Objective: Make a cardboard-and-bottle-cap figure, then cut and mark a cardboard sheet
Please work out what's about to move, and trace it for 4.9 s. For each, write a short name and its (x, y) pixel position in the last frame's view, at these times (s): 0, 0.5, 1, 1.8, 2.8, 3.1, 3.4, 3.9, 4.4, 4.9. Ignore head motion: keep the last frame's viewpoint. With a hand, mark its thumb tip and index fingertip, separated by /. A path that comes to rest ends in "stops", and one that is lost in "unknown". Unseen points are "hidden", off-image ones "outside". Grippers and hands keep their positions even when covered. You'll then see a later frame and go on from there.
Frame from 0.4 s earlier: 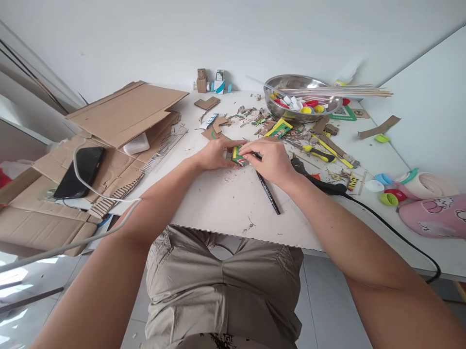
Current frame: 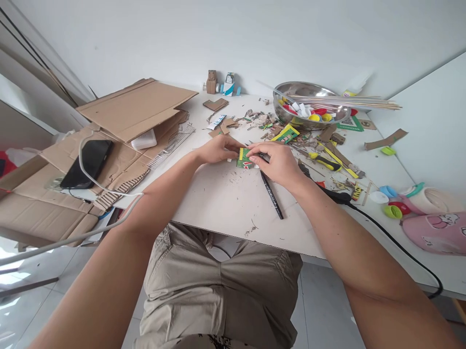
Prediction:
left hand: (235, 158)/(245, 156) (237, 158)/(244, 157) (236, 158)/(244, 156) (238, 158)/(236, 153) (242, 153)/(244, 158) (245, 145)/(244, 150) (244, 146)/(245, 146) (243, 146)/(245, 146) (244, 148)/(244, 147) (243, 152)/(246, 150)
right hand: (246, 157)/(241, 159) (245, 158)/(242, 160) (243, 157)/(242, 158) (241, 156)/(241, 152) (238, 153)/(239, 151) (246, 149)/(251, 143) (254, 147)/(257, 144) (299, 106)/(303, 116) (251, 139)/(251, 146) (282, 125)/(292, 129)

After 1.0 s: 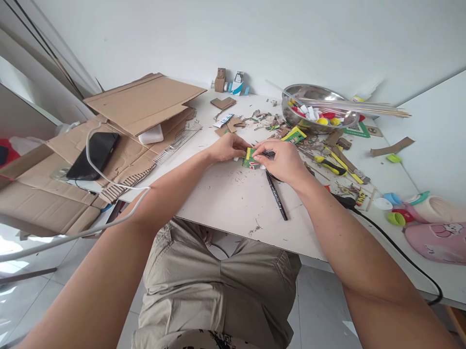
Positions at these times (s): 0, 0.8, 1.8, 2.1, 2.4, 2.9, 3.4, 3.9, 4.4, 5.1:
cardboard figure with white bottle caps: (251, 158) (251, 158) (251, 157) (249, 158) (252, 156) (251, 157) (250, 156) (250, 157) (250, 153) (265, 143)
left hand: (241, 158)/(249, 156) (243, 157)/(242, 152) (249, 152)/(250, 157) (252, 144)/(250, 149) (251, 145)/(251, 146) (250, 145)/(252, 146) (250, 148)/(251, 147) (249, 151)/(252, 150) (247, 155)/(246, 141) (268, 155)/(259, 142)
right hand: (249, 157)/(248, 158) (246, 155)/(247, 152) (243, 152)/(245, 150) (252, 149)/(257, 143) (261, 147)/(264, 145) (310, 108)/(313, 118) (258, 139)/(258, 146) (290, 126)/(301, 131) (246, 156)/(248, 146) (260, 156)/(271, 131)

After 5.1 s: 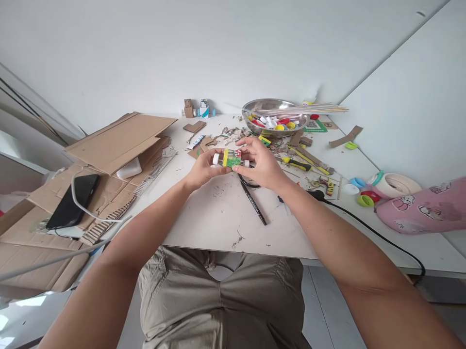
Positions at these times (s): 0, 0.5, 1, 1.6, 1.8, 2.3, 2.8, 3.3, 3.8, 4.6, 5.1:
cardboard figure with white bottle caps: (231, 158) (229, 155) (234, 155) (232, 163) (222, 151) (222, 149) (220, 153) (220, 162) (219, 167) stops
left hand: (235, 168)/(228, 157) (234, 164)/(229, 149) (217, 147)/(235, 152) (231, 154)/(235, 161) (225, 153)/(223, 149) (224, 154)/(213, 132) (226, 166)/(218, 146) (222, 173)/(217, 156) (210, 179)/(210, 160) (214, 178)/(215, 166) (214, 177)/(215, 165)
right hand: (228, 170)/(234, 147) (231, 164)/(231, 148) (234, 163)/(237, 140) (230, 170)/(232, 143) (233, 156)/(237, 137) (226, 160)/(234, 150) (229, 167)/(229, 159) (203, 239)/(195, 210) (227, 174)/(222, 169) stops

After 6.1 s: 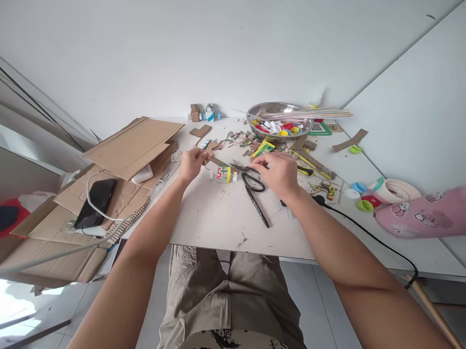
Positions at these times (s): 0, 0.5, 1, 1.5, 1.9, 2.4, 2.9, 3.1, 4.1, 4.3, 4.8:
green and yellow printed cardboard piece: (264, 148) (264, 148) (264, 148) (264, 148) (264, 148) (254, 143) (237, 137) (227, 141) (209, 146) (208, 145) (209, 133)
black-handled scissors: (246, 172) (246, 172) (246, 172) (246, 172) (246, 172) (246, 172) (246, 172) (246, 172) (247, 172) (246, 170) (247, 155)
left hand: (207, 152)/(203, 158) (212, 176)/(210, 168) (212, 181)/(212, 175) (214, 177)/(210, 172) (213, 167)/(203, 165) (211, 168)/(203, 166) (201, 137)/(203, 149) (219, 148)/(214, 156) (211, 139)/(206, 153) (214, 140)/(207, 153) (220, 132)/(212, 143)
right hand: (245, 161)/(250, 168) (235, 176)/(229, 174) (234, 181)/(227, 178) (235, 178)/(227, 173) (261, 149)/(265, 150) (252, 144)/(259, 143) (230, 136)/(242, 129) (221, 143)/(232, 144) (253, 180)/(252, 181) (254, 177)/(254, 176) (228, 162)/(243, 169)

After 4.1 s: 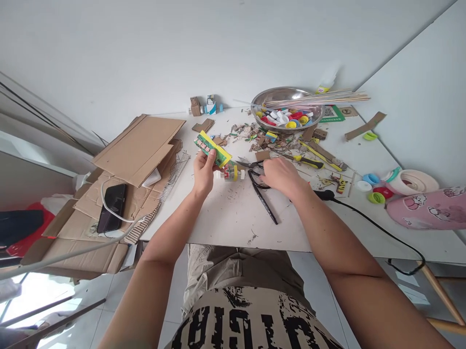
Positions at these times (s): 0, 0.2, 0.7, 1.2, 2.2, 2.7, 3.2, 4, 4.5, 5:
green and yellow printed cardboard piece: (213, 149) (212, 149) (212, 137) (238, 121) (242, 126) (246, 130) (243, 131) (244, 136) (246, 140) (256, 147)
black-handled scissors: (253, 168) (251, 166) (253, 155) (260, 150) (255, 157) (258, 158) (258, 156) (260, 151) (267, 143) (267, 150)
left hand: (215, 142)/(210, 154) (218, 142)/(211, 154) (224, 134)/(216, 144) (250, 121)/(236, 129) (257, 129)/(238, 135) (261, 135)/(242, 138) (253, 122)/(235, 138) (254, 122)/(231, 142) (254, 127)/(231, 144) (272, 135)/(238, 154)
right hand: (259, 176)/(258, 176) (260, 173)/(260, 172) (234, 166)/(249, 169) (256, 151)/(255, 168) (235, 158)/(250, 167) (240, 155)/(246, 166) (242, 152)/(258, 167) (242, 154)/(250, 173) (246, 156)/(250, 162) (266, 147)/(249, 164)

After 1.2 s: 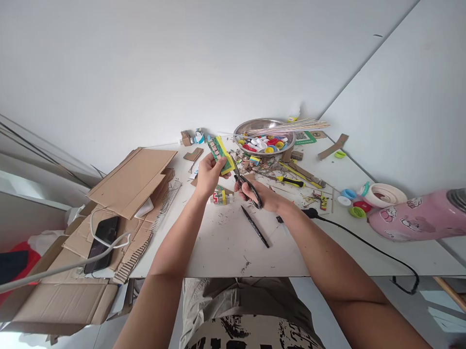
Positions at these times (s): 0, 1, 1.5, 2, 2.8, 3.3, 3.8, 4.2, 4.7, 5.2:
green and yellow printed cardboard piece: (220, 154) (222, 159) (226, 161) (223, 163) (226, 166) (228, 169) (235, 176) (236, 176) (232, 170) (233, 169)
black-handled scissors: (240, 178) (239, 182) (241, 184) (239, 183) (241, 179) (246, 171) (247, 177) (246, 176) (251, 168) (252, 167)
left hand: (230, 153)/(220, 159) (235, 160)/(222, 164) (239, 165)/(225, 167) (232, 154)/(219, 168) (234, 154)/(217, 171) (234, 157)/(217, 172) (249, 164)/(223, 181) (250, 165)/(226, 182) (241, 158)/(222, 177) (229, 151)/(223, 170)
right hand: (233, 181)/(239, 193) (222, 185)/(237, 191) (224, 183)/(233, 191) (224, 181)/(243, 192) (224, 183)/(236, 198) (227, 185)/(235, 187) (243, 176)/(235, 189) (231, 175)/(239, 188) (241, 169)/(241, 189) (231, 178)/(239, 187)

